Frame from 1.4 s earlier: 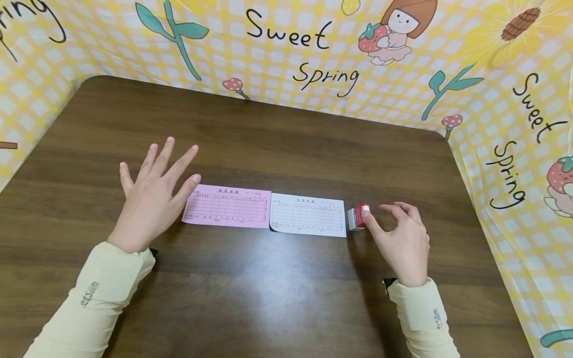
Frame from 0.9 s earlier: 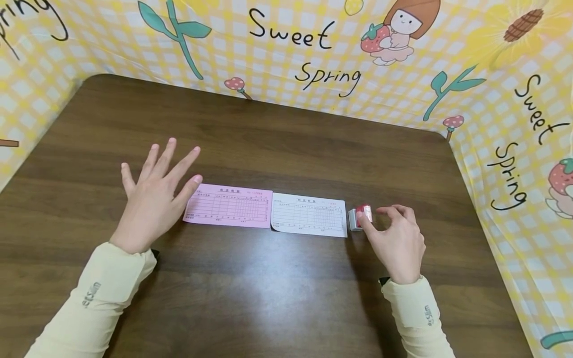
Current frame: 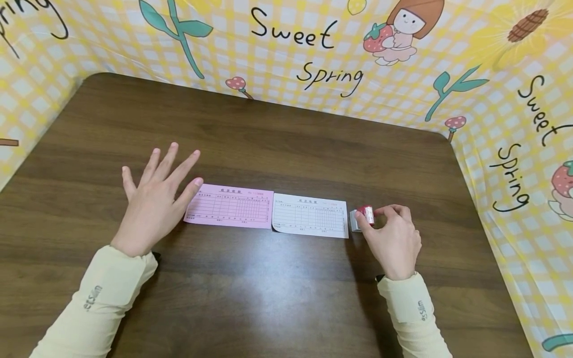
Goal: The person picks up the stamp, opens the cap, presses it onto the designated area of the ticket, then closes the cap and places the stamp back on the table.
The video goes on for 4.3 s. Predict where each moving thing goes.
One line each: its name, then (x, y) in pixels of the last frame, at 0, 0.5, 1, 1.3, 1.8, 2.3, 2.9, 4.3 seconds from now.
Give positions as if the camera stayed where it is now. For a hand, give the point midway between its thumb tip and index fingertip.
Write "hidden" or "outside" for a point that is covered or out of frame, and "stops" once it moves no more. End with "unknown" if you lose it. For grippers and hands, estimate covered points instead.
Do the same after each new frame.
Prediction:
red and pale blue stamp: (364, 217) (363, 216) (364, 216) (364, 216) (364, 215) (365, 211) (364, 208) (357, 203)
pale blue stamp cap: (353, 222) (353, 221) (352, 221) (352, 221) (352, 219) (352, 213) (349, 208) (341, 203)
right hand: (356, 214) (355, 216) (356, 217) (357, 217) (357, 215) (358, 211) (357, 207) (350, 202)

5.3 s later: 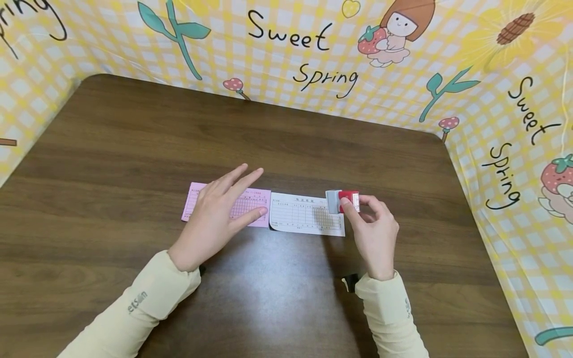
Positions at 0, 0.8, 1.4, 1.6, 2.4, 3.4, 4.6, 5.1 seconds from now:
red and pale blue stamp: (345, 202) (335, 202) (326, 203) (324, 202) (315, 201) (309, 200) (307, 202) (326, 202)
pale blue stamp cap: (329, 202) (319, 202) (309, 204) (306, 203) (298, 201) (292, 200) (290, 202) (282, 203)
left hand: (255, 191) (268, 199) (274, 205) (275, 205) (275, 204) (282, 203) (281, 204) (273, 203)
right hand: (338, 200) (328, 201) (319, 200) (317, 200) (308, 199) (303, 199) (301, 201) (321, 199)

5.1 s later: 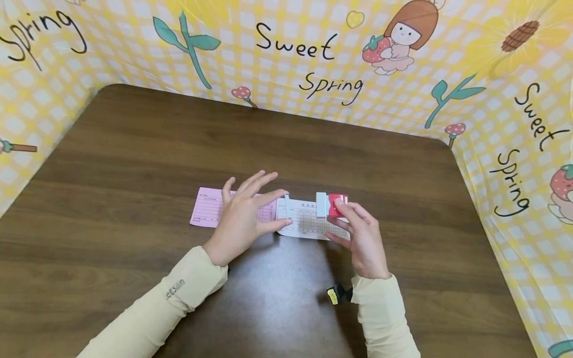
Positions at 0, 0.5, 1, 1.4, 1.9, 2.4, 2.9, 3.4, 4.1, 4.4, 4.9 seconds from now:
red and pale blue stamp: (331, 206) (327, 206) (323, 206) stops
pale blue stamp cap: (287, 207) (288, 208) (285, 207) (280, 206) (272, 203) (257, 201) (240, 199) (217, 198) (203, 199) (196, 199) (187, 202)
left hand: (279, 207) (280, 209) (278, 209) (272, 207) (263, 205) (249, 203) (232, 200) (209, 199) (195, 200) (189, 201) (181, 203)
right hand: (326, 203) (322, 204) (318, 205) stops

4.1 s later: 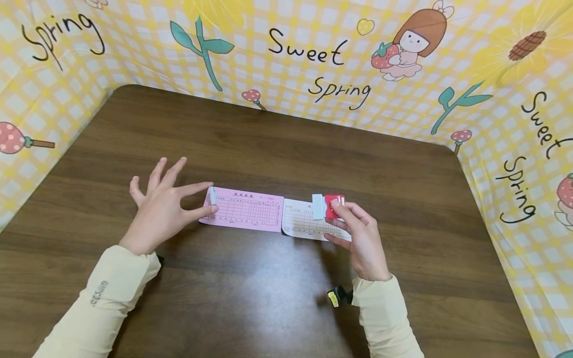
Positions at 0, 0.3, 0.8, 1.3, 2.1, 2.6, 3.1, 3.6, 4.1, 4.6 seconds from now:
pale blue stamp cap: (213, 197) (207, 197) (198, 200) (197, 202) (192, 203) (192, 202) (193, 203) (196, 207) stops
left hand: (206, 198) (200, 199) (191, 201) (190, 202) (184, 203) (185, 202) (185, 203) (185, 204) (188, 200) (191, 199)

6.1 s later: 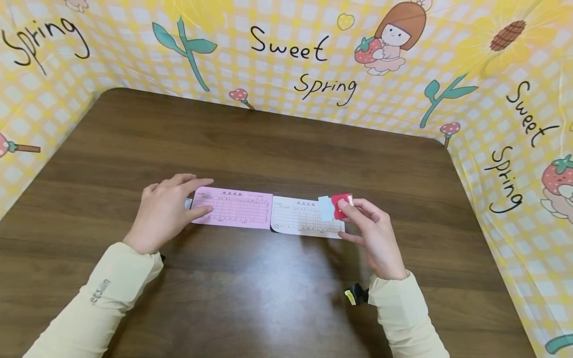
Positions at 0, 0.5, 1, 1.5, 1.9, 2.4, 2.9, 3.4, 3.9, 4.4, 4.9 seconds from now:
red and pale blue stamp: (335, 207) (338, 208) (342, 210) (344, 209) (346, 211) (346, 211) (347, 213) (346, 214) stops
left hand: (205, 195) (226, 196) (238, 196) (245, 198) (254, 203) (261, 208) (271, 210) (277, 211) (282, 212) (286, 212) (290, 215)
right hand: (330, 204) (333, 206) (334, 207) (337, 206) (339, 209) (340, 210) (339, 212) (338, 215) stops

